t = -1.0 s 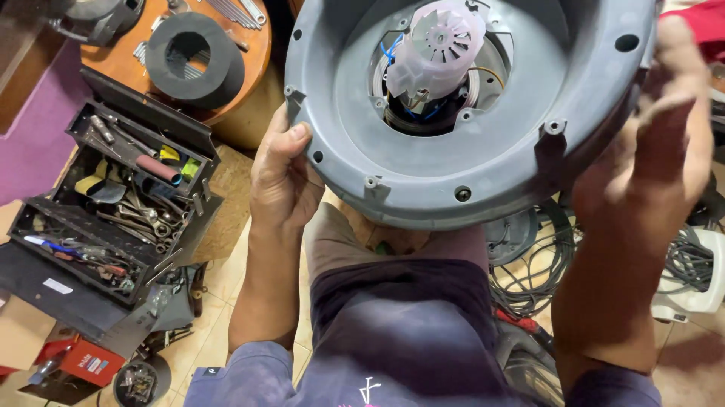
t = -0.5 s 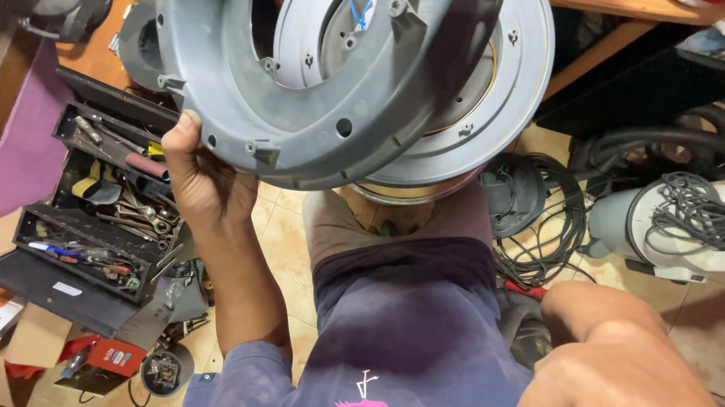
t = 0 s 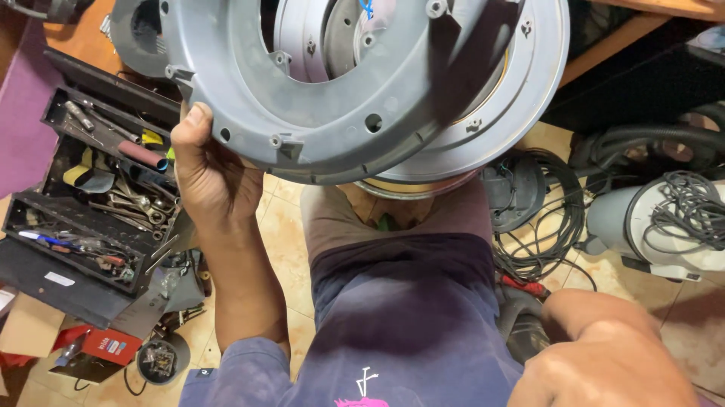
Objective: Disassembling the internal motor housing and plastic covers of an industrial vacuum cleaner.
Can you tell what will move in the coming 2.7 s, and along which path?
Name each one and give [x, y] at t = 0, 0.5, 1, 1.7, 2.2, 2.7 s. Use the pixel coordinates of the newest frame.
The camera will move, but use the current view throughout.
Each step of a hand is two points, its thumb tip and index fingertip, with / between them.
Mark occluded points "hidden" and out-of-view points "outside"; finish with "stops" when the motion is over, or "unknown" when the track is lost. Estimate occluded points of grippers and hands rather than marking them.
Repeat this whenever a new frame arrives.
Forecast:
grey plastic ring-shaped motor cover: [336, 32] [370, 33] [224, 143] [229, 221] [248, 242] [270, 255]
left hand: [192, 114]/[203, 91] [219, 110]/[229, 69] [139, 231]/[153, 192] [172, 282]/[181, 251] [168, 265]/[177, 223] [200, 244]/[195, 203]

